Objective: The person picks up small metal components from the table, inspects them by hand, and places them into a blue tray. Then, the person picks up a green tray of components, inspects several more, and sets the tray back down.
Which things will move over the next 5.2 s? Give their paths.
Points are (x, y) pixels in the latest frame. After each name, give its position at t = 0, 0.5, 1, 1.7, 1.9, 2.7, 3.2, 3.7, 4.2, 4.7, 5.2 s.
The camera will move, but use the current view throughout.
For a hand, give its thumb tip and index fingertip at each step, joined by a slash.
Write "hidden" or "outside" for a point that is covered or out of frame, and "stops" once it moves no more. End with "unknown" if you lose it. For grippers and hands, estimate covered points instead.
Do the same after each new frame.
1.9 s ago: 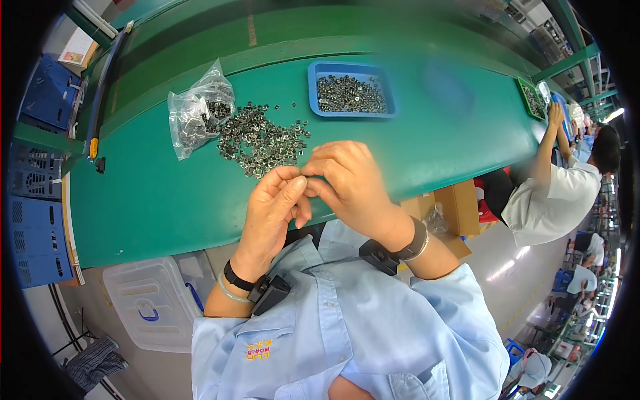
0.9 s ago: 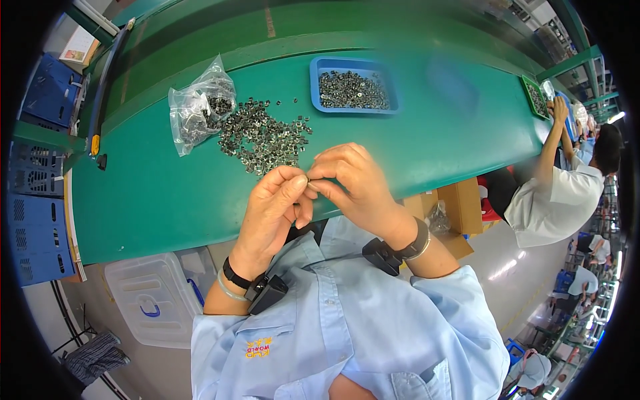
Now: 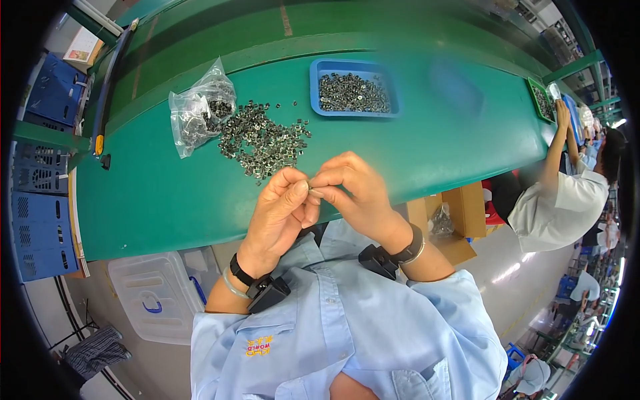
small dark metal component: (309, 187) (313, 180) (315, 194) (318, 192) (320, 192) (325, 191) (350, 90) hidden hidden hidden hidden
small dark metal component: (295, 103) (295, 103) (295, 103) (295, 103) (295, 103) (295, 103) (295, 103) (292, 104) (305, 176) (312, 185) (309, 186)
left hand: (299, 181)/(304, 184) (300, 176)/(305, 179) (299, 185)/(311, 187) (301, 179)/(308, 192) (300, 177)/(310, 193) (313, 183)/(317, 196) (291, 178)/(298, 178) (288, 182)/(296, 182) (292, 175)/(313, 168) (303, 183)/(318, 180) (299, 185)/(309, 184)
right hand: (315, 193)/(317, 182) (321, 184)/(322, 177) (319, 197)/(322, 190) (320, 196)/(322, 190) (321, 196)/(325, 191) (324, 196)/(328, 191) (354, 100)/(355, 91) (301, 105)/(298, 96) (311, 182)/(313, 170) (316, 191)/(320, 179) (317, 191)/(318, 182)

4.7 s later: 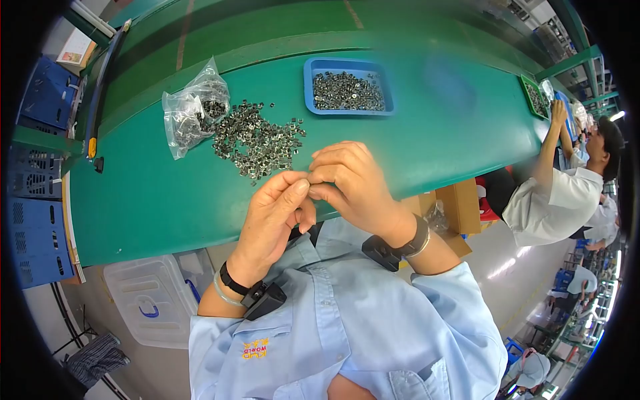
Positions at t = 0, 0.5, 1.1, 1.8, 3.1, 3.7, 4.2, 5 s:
small dark metal component: (308, 184) (305, 185) (313, 195) (319, 193) hidden hidden hidden hidden
small dark metal component: hidden hidden hidden hidden hidden (311, 137) (314, 177) (315, 193)
left hand: (299, 182)/(313, 179) (295, 185)/(305, 183) (303, 190)/(306, 194) (304, 189)/(310, 195) (274, 178)/(281, 181) (271, 181)/(279, 183) (303, 173)/(311, 175) (305, 185)/(309, 189)
right hand: (311, 190)/(316, 178) (313, 190)/(314, 181) (317, 203)/(319, 195) (323, 200)/(326, 193) (363, 98)/(368, 89) (318, 140)/(320, 135) (323, 184)/(322, 174) (319, 198)/(322, 190)

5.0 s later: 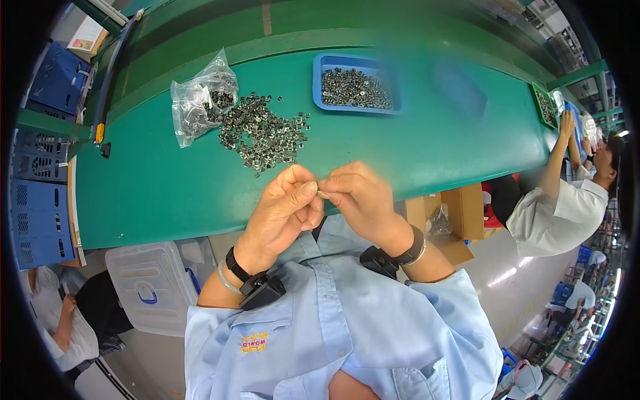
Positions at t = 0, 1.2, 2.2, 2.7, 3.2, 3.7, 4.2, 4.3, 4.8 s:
small dark metal component: hidden hidden hidden (301, 125) (317, 169) (318, 173) (313, 169) (314, 169) (320, 169)
left hand: (308, 179)/(312, 184) (310, 181)/(311, 187) (291, 173)/(298, 175) (290, 171)/(300, 172) (307, 165)/(313, 166) (308, 171)/(314, 168) (303, 170)/(312, 165) (305, 173)/(315, 167) (308, 171)/(320, 169)
right hand: (321, 193)/(325, 186) (322, 193)/(325, 188) (348, 101)/(348, 88) (313, 130)/(309, 122) (322, 176)/(323, 164) (321, 180)/(322, 166) (318, 177)/(320, 164) (321, 176)/(321, 164) (326, 176)/(328, 170)

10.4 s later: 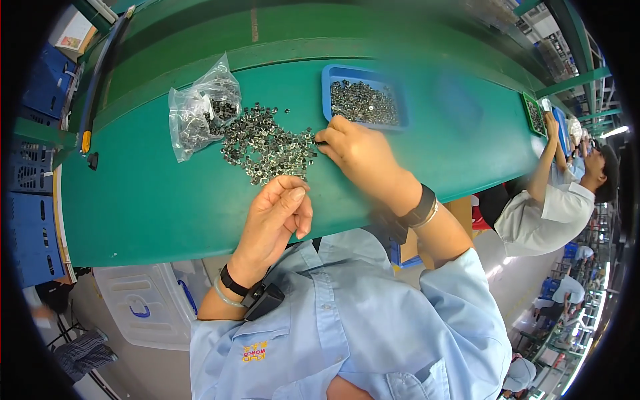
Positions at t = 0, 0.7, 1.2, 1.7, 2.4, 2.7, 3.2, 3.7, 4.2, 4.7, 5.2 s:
small dark metal component: (318, 143) (330, 196) (323, 195) (323, 194) (323, 196) (319, 196) (323, 195) (326, 196) (333, 200) (337, 197) (339, 199)
left hand: (298, 189)/(306, 188) (317, 189)/(326, 196) (311, 187)/(322, 196) (313, 187)/(324, 195) (312, 194)/(321, 202) (312, 195)/(319, 205) (313, 192)/(323, 199) (317, 190)/(321, 198) (322, 194)/(327, 201) stops
right hand: (329, 147)/(328, 138) (336, 203)/(337, 192) (332, 200)/(333, 191) (330, 197)/(333, 190) (328, 202)/(332, 193) (325, 203)/(329, 194) (331, 199)/(334, 192) (333, 202)/(335, 195) (337, 205)/(339, 198) (337, 203)/(341, 195) (340, 205)/(345, 195)

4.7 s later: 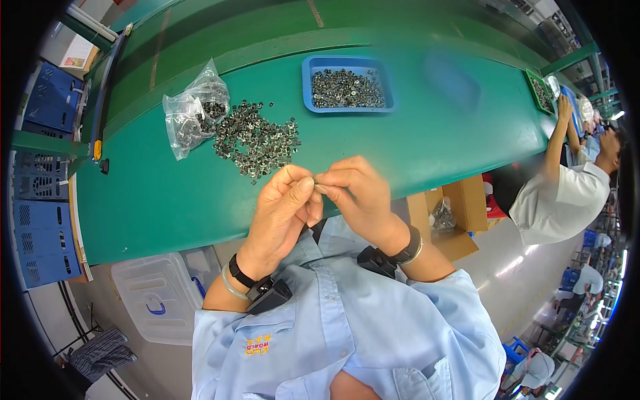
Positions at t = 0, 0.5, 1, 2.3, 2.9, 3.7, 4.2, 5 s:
small dark metal component: (316, 182) (316, 183) (316, 192) (320, 164) hidden hidden hidden hidden
small dark metal component: hidden hidden hidden hidden (301, 126) (311, 161) (311, 164) (313, 176)
left hand: (305, 177)/(312, 181) (301, 178)/(308, 184) (301, 184)/(311, 183) (297, 174)/(305, 176) (282, 180)/(291, 179) (298, 160)/(313, 163) (300, 162)/(310, 161) (303, 171)/(310, 173)
right hand: (319, 189)/(320, 179) (321, 189)/(322, 178) (321, 195)/(320, 188) (328, 164)/(327, 159) (309, 130)/(308, 122) (320, 165)/(321, 156) (319, 167)/(319, 156) (320, 179)/(320, 171)

